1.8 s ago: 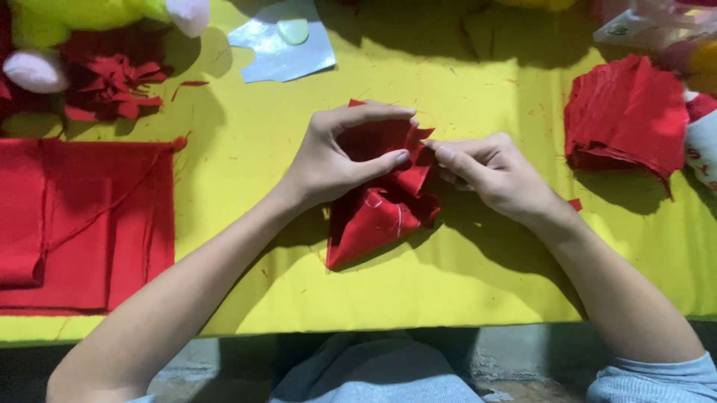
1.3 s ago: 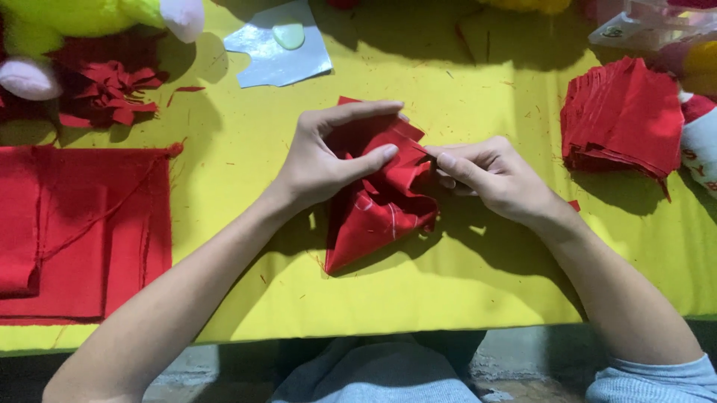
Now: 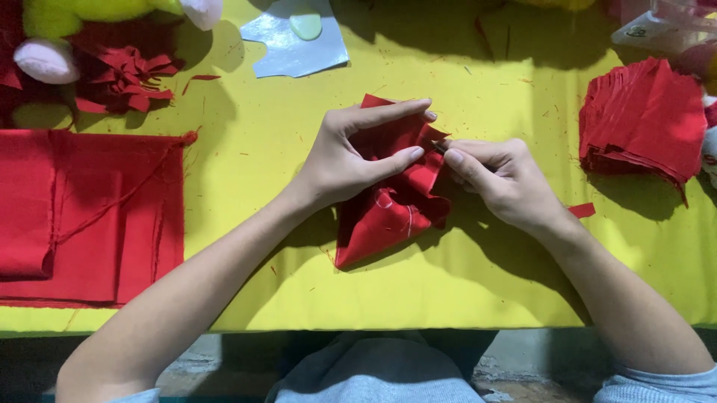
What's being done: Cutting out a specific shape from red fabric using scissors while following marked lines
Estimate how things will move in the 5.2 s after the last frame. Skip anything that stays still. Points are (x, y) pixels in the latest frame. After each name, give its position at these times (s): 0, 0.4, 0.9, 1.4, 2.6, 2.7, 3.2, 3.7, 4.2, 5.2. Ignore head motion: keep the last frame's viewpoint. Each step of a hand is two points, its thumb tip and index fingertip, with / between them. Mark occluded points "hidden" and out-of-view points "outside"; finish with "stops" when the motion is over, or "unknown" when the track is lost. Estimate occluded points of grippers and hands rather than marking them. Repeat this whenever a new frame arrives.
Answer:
left hand: (426, 156)/(432, 103) (418, 143)/(422, 96) (418, 143)/(399, 72) (418, 142)/(394, 77) (424, 150)/(393, 97) (424, 150)/(394, 95) (423, 155)/(396, 100) (423, 160)/(399, 103) (425, 161)/(403, 103) (426, 143)/(427, 131)
right hand: (448, 155)/(426, 162) (448, 152)/(436, 171) (445, 155)/(471, 182) (445, 156)/(454, 180) (441, 157)/(459, 185) (442, 158)/(457, 185) (442, 157)/(467, 187) (439, 160)/(467, 186) (439, 159)/(462, 187) (447, 152)/(460, 181)

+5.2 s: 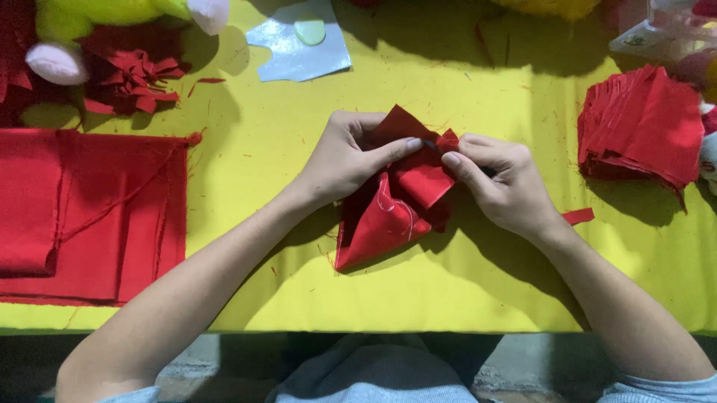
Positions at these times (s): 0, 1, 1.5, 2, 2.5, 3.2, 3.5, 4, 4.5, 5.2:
black thread snips: (444, 153) (484, 145) (458, 149) (452, 151) stops
left hand: (427, 147)/(428, 135) (412, 136)/(413, 109) (419, 148)/(422, 109) (423, 153)/(430, 107) (423, 163)/(430, 120) (423, 166)/(429, 120) (424, 166)/(430, 118) (425, 165)/(432, 112) (421, 146)/(424, 110) (420, 154)/(426, 120)
right hand: (447, 156)/(460, 185) (484, 133)/(453, 137) (462, 146)/(480, 188) (459, 152)/(431, 158) (453, 154)/(447, 187) (449, 154)/(448, 191) (449, 157)/(427, 171) (449, 157)/(425, 163) (452, 152)/(436, 175) (454, 156)/(434, 164)

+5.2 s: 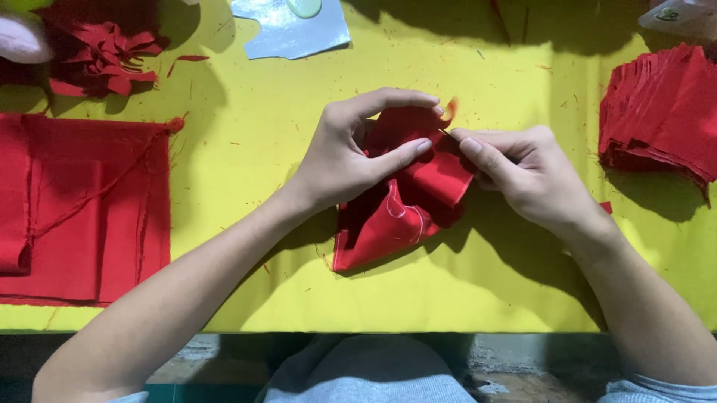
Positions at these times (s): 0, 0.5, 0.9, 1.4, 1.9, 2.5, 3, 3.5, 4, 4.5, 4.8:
left hand: (428, 143)/(435, 105) (430, 150)/(437, 103) (431, 153)/(439, 106) (433, 161)/(442, 108) (432, 155)/(443, 103) (430, 154)/(440, 97) (430, 152)/(439, 95) (430, 152)/(439, 92) (430, 153)/(437, 92) (428, 135)/(416, 123) (429, 140)/(434, 118)
right hand: (463, 145)/(440, 153) (457, 145)/(435, 172) (460, 147)/(438, 179) (457, 150)/(440, 187) (459, 149)/(479, 192) (460, 147)/(466, 192) (464, 145)/(445, 186) (460, 148)/(434, 174) (459, 148)/(435, 181) (460, 147)/(427, 155) (449, 146)/(426, 141)

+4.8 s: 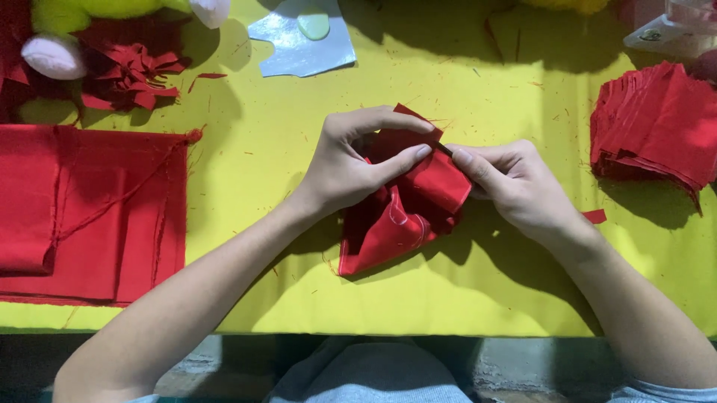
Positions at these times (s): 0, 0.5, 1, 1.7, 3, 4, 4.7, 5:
left hand: (429, 149)/(433, 127) (429, 155)/(436, 118) (432, 156)/(437, 116) (431, 153)/(435, 114) (436, 159)/(442, 115) (442, 164)/(447, 118) (443, 166)/(448, 120) (443, 170)/(449, 120)

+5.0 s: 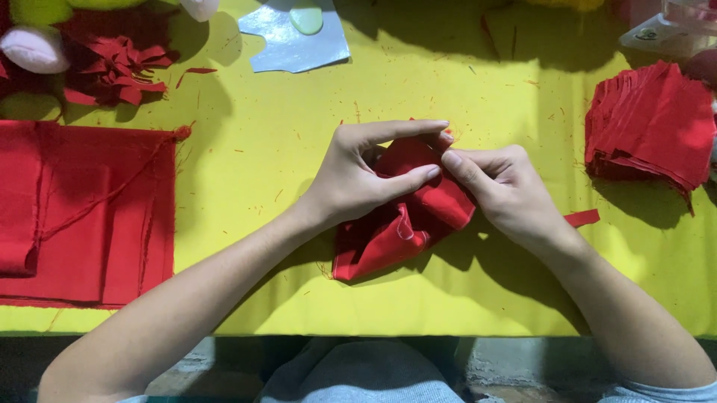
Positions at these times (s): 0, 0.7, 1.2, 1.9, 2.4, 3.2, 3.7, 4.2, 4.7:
left hand: (439, 171)/(446, 119) (439, 172)/(445, 114) (441, 176)/(449, 110) (439, 177)/(447, 105) (440, 179)/(448, 110) (443, 179)/(453, 112) (442, 181)/(447, 94) (441, 182)/(443, 101) (440, 180)/(444, 98)
right hand: (448, 161)/(426, 162) (445, 161)/(422, 165) (444, 160)/(420, 165) (440, 157)/(419, 174) (442, 161)/(432, 191) (442, 159)/(424, 183) (442, 159)/(421, 163) (447, 157)/(427, 171) (446, 157)/(428, 168)

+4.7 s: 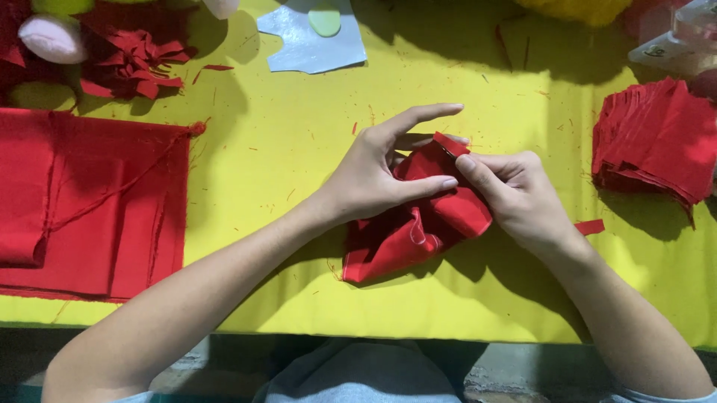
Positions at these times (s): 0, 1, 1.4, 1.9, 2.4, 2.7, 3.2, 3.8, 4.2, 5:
red fabric piece with white marked lines: (417, 212) (420, 158) (421, 163) (451, 228) (423, 123) (413, 134) (431, 148) (422, 137) (424, 135) (399, 109)
black thread snips: (454, 156) (510, 135) (500, 129) (496, 177) (592, 109) (506, 143) (521, 142) (520, 136) (523, 134) (457, 173)
left hand: (453, 184)/(460, 104) (416, 115)/(427, 91) (413, 125)/(426, 102) (377, 92)/(437, 116) (389, 79)/(390, 66) (410, 128)/(360, 57) (431, 134)/(443, 50) (417, 141)/(443, 120) (446, 165)/(439, 109) (415, 113)/(394, 86)
right hand: (457, 162)/(439, 172) (478, 146)/(482, 146) (477, 147)/(470, 132) (475, 194)/(472, 199) (578, 108)/(534, 114) (479, 150)/(459, 148) (467, 154)/(487, 160) (466, 148)/(487, 148) (474, 144)/(489, 144) (467, 151)/(420, 169)

